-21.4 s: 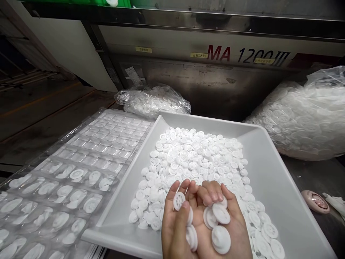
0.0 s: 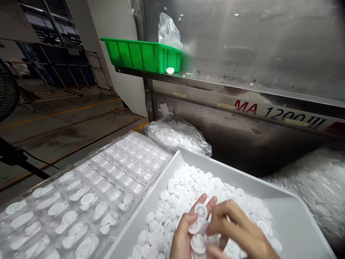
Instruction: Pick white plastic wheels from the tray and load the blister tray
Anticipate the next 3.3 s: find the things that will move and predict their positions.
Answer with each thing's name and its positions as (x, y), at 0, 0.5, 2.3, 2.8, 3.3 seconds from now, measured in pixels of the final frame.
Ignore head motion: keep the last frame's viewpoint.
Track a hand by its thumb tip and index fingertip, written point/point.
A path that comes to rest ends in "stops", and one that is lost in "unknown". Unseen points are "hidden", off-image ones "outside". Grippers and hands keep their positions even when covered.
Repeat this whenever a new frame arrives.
handful of white plastic wheels: (198, 230) (189, 223) hidden (202, 226) (200, 229)
left hand: (197, 205)/(202, 197) (182, 201)/(186, 188) unknown
right hand: (212, 231)/(211, 236) (170, 150)/(170, 145) (231, 229)/(229, 219) (246, 233)/(238, 216) (221, 231)/(221, 231)

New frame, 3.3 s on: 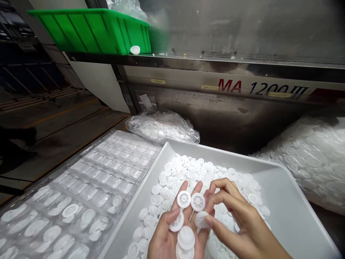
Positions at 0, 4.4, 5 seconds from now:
handful of white plastic wheels: (187, 222) (201, 218) (201, 216)
single white plastic wheel: hidden (213, 196) (224, 193)
left hand: (183, 205)/(189, 185) (189, 209)/(202, 191) (187, 206)/(203, 190)
right hand: (207, 219)/(207, 219) (219, 194)/(216, 195) (224, 195)/(215, 186)

